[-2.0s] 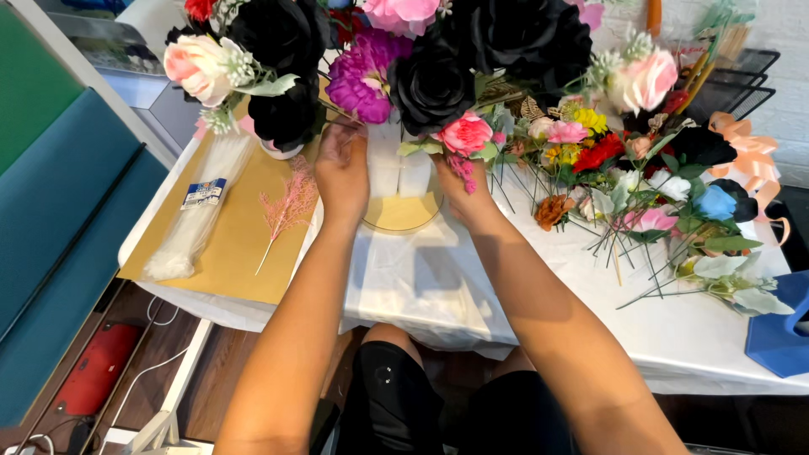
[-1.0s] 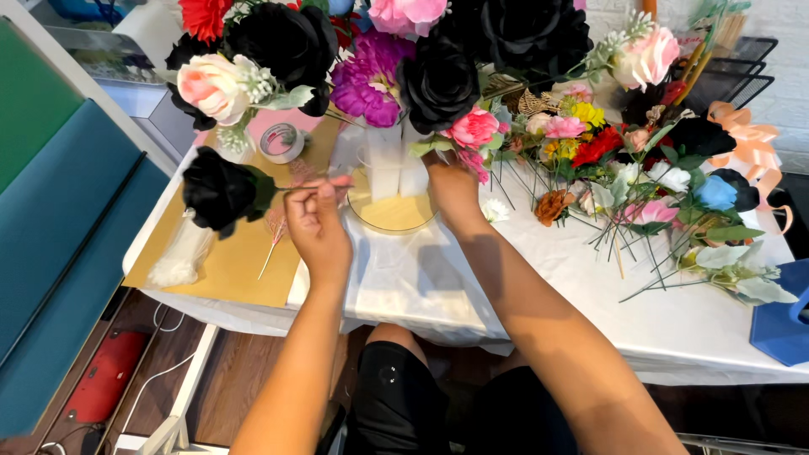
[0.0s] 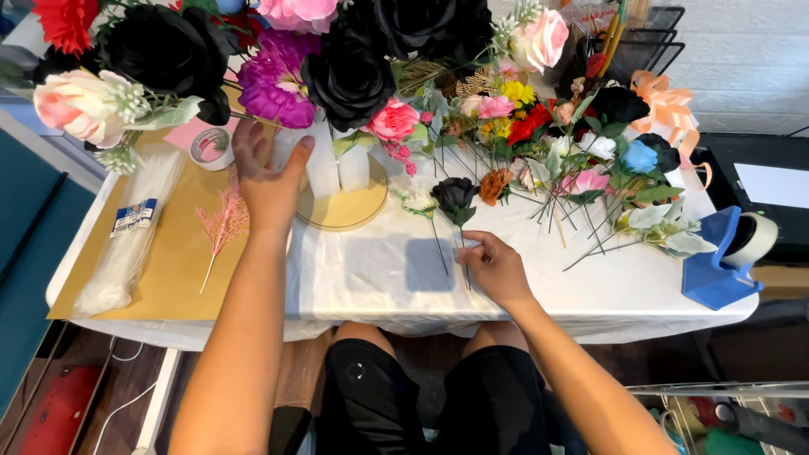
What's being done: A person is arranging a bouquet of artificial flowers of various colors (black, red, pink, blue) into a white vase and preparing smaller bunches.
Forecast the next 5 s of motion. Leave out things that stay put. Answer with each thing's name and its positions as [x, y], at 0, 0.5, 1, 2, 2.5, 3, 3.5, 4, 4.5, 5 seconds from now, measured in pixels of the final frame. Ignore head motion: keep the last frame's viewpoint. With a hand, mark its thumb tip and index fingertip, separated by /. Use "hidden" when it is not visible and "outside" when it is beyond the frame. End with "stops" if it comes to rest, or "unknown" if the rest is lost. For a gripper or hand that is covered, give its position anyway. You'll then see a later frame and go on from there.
black rose: [455, 196] [465, 202] [474, 199] stops
black rose: [66, 70] [66, 70] [66, 70] outside outside [130, 166] [529, 118] [491, 152] [428, 153] [428, 153]
left hand: [313, 140]/[251, 120] [309, 129]/[281, 121] [307, 138]/[283, 125] [271, 135]/[267, 126] [238, 130]/[241, 130] [340, 223]/[346, 216] [368, 192]/[322, 167] [365, 137]/[282, 132] [337, 176]/[282, 157] [347, 124]/[331, 126]
right hand: [464, 254]/[463, 237] [456, 259]/[458, 246] [384, 159]/[404, 122] [381, 128]/[382, 125] [371, 132]/[379, 117] [356, 218]/[364, 198] [476, 243]/[467, 232] [470, 260]/[468, 247] [451, 261]/[448, 251] [398, 174]/[405, 166]

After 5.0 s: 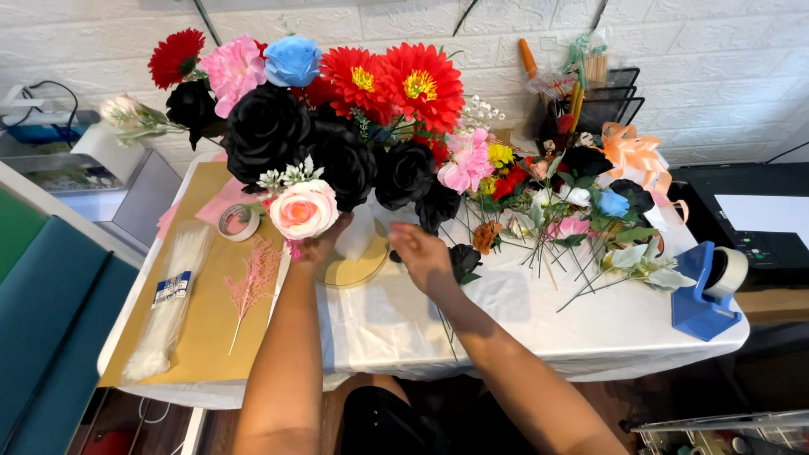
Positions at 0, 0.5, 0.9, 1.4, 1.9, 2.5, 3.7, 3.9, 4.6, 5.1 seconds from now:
white vase with bouquet: [346, 209] [357, 211] [353, 206] [343, 210] [346, 208] [349, 206] [332, 193] stops
black rose: [437, 205] [454, 201] [554, 239] [445, 235] stops
pink flower: [466, 161] [466, 161] [466, 161] [466, 161] [466, 161] [454, 179] [457, 196] [420, 213] [413, 206] [413, 206]
red gerbera daisy: [432, 149] [432, 149] [432, 149] [432, 149] [432, 149] [432, 149] [432, 149] [432, 149] [432, 149] [374, 179]
left hand: [349, 193]/[335, 197] [356, 231]/[311, 218] [352, 218]/[321, 225] [330, 224]/[328, 211] [359, 208]/[320, 200] [355, 211]/[324, 191] [350, 229]/[356, 214] [356, 227]/[363, 211] [329, 219]/[342, 201] [307, 212]/[324, 190]
right hand: [392, 238]/[398, 230] [400, 199]/[396, 184] [458, 270]/[458, 270] [460, 311]/[462, 307] [427, 274]/[430, 265] [405, 193]/[404, 189] [480, 283]/[471, 276] [461, 293]/[454, 283] [440, 279]/[448, 265] [348, 204]/[357, 203]

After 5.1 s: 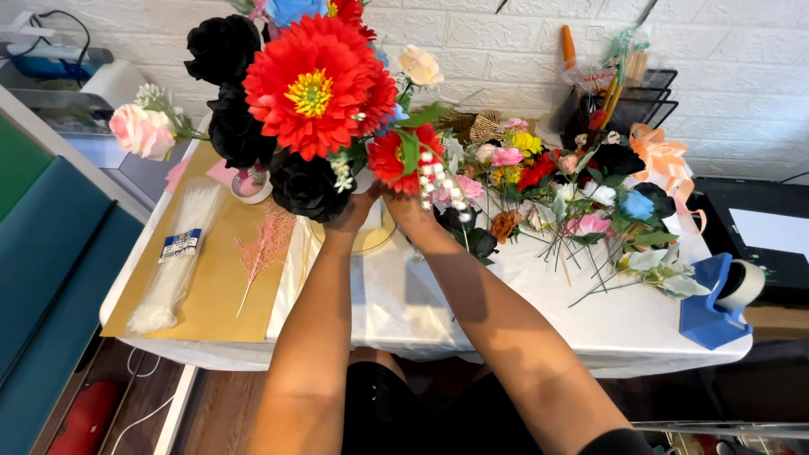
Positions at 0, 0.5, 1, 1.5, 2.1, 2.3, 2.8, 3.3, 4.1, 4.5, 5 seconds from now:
white vase with bouquet: [349, 167] [342, 153] [344, 160] [347, 174] [344, 176] [350, 174] [341, 163] [341, 161] [343, 162] [344, 168] [333, 162]
red gerbera daisy: [404, 154] [475, 180] [468, 193] [427, 227] [402, 280] stops
black rose: [308, 185] [308, 185] [308, 185] [308, 185] [308, 185] [308, 185] [289, 189] [406, 287] [409, 231] stops
long-stemmed red gerbera daisy: [310, 91] [310, 91] [310, 91] [310, 91] [310, 91] [310, 91] [310, 91] [310, 91] [310, 91] [310, 91] [336, 98]
left hand: [324, 182]/[343, 161] [373, 178]/[338, 168] [381, 168]/[336, 167] [362, 189]/[316, 163] [357, 187]/[323, 179] [368, 180]/[323, 177] [367, 182]/[323, 174] [371, 179]/[318, 175] [378, 178]/[320, 169] [382, 182]/[321, 170] [357, 172]/[326, 168]
right hand: [371, 178]/[379, 178] [401, 195]/[393, 192] [475, 269]/[472, 261] [471, 286]/[471, 282] [457, 263]/[463, 260] [413, 224]/[414, 213] [359, 176]/[362, 172] [378, 206]/[371, 202] [486, 278]/[477, 269] [432, 246]/[429, 236] [355, 176]/[359, 168]

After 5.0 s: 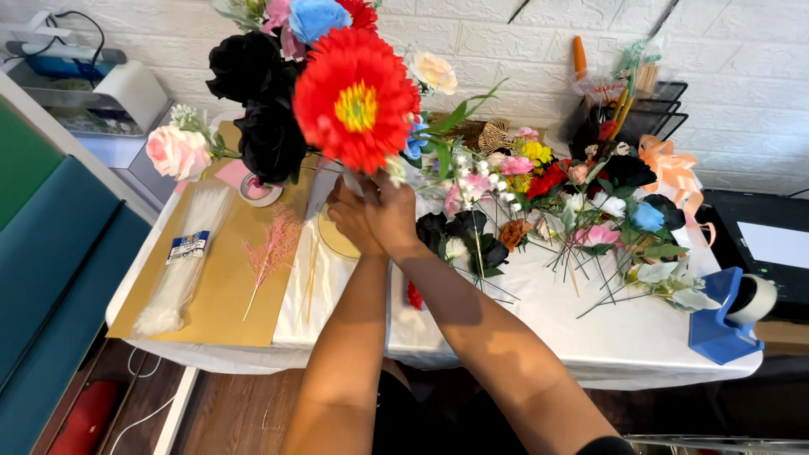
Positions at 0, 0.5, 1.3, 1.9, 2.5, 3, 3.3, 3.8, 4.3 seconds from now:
white vase with bouquet: [346, 167] [336, 168] [356, 164] [358, 175] [363, 177] [362, 173] [351, 163] [350, 168] [354, 170]
long-stemmed red gerbera daisy: [355, 104] [429, 148] [469, 98] [508, 51] [536, 121] [434, 154] [400, 210] [418, 199] [418, 199]
left hand: [370, 177]/[340, 173] [383, 182]/[332, 174] [381, 199]/[326, 166] [366, 206]/[332, 170] [363, 205]/[319, 171] [402, 192]/[323, 183] [385, 196]/[318, 184] stops
right hand: [370, 182]/[374, 174] [374, 165]/[389, 157] [433, 190]/[420, 185] [483, 245]/[470, 241] [499, 268]/[488, 257] [499, 272]/[490, 263] [501, 284]/[492, 276] [468, 230]/[469, 217] [391, 157]/[391, 160]

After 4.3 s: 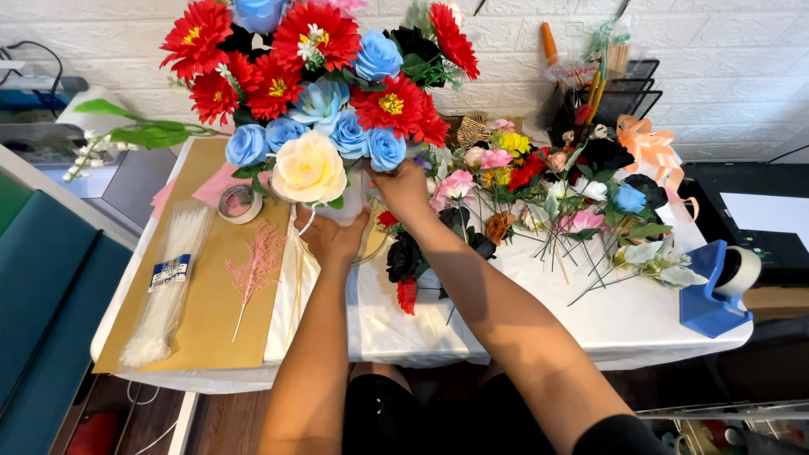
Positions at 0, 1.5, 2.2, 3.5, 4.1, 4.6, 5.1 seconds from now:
red gerbera daisy: [429, 128] [445, 104] [466, 140] [479, 177] [429, 223] [434, 229] [434, 229]
left hand: [369, 207]/[299, 204] [335, 171]/[315, 158] [291, 176]/[307, 157] [297, 173]/[312, 160] [352, 179]/[298, 171] [341, 165]/[292, 161] [314, 181]/[295, 169]
right hand: [367, 167]/[368, 170] [396, 152]/[385, 150] [403, 153]/[412, 159] [472, 219]/[472, 219] [473, 268]/[471, 271] [476, 283]/[477, 278] [477, 285]/[478, 283]

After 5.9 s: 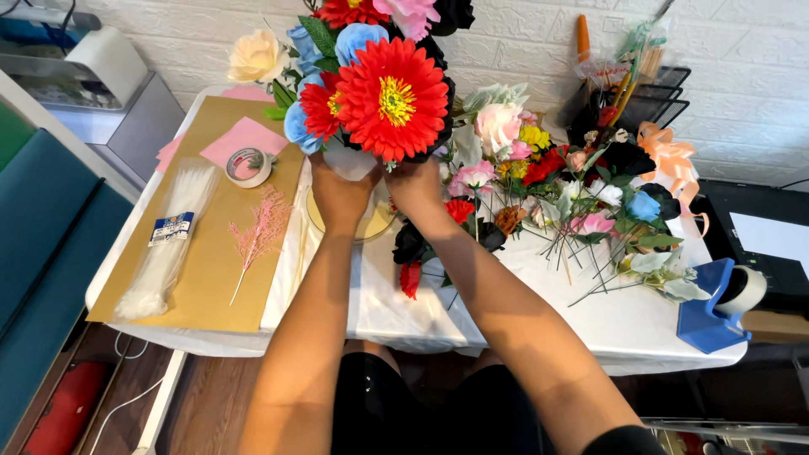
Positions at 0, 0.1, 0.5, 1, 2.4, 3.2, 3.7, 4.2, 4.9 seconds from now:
white vase with bouquet: [351, 149] [348, 148] [343, 149] [343, 152] [338, 135] [336, 124] stops
red gerbera daisy: [410, 279] [410, 279] [410, 279] [410, 279] [410, 279] [410, 279] [405, 278] [336, 242] [359, 226]
red gerbera daisy: [459, 210] [459, 210] [459, 210] [459, 210] [459, 210] [459, 210] [459, 210] [398, 207] [402, 205]
pale pink rose with foliage: [498, 126] [492, 107] [473, 106] [505, 107] [410, 206] [460, 164] [406, 179] [345, 196] [433, 157]
left hand: [384, 163]/[326, 133] [382, 160]/[322, 137] [375, 162]/[315, 144] [371, 163]/[314, 142] [361, 173]/[313, 149] [355, 230]/[336, 225] [450, 305]/[426, 290] [374, 266]/[361, 253] [377, 266]/[372, 252]
right hand: [381, 172]/[388, 164] [378, 170]/[385, 162] [380, 160]/[382, 158] [395, 155]/[393, 159] [480, 290]/[472, 283] [496, 274]/[492, 271] [454, 267]/[455, 263] [405, 266]/[405, 263] [444, 268]/[440, 260]

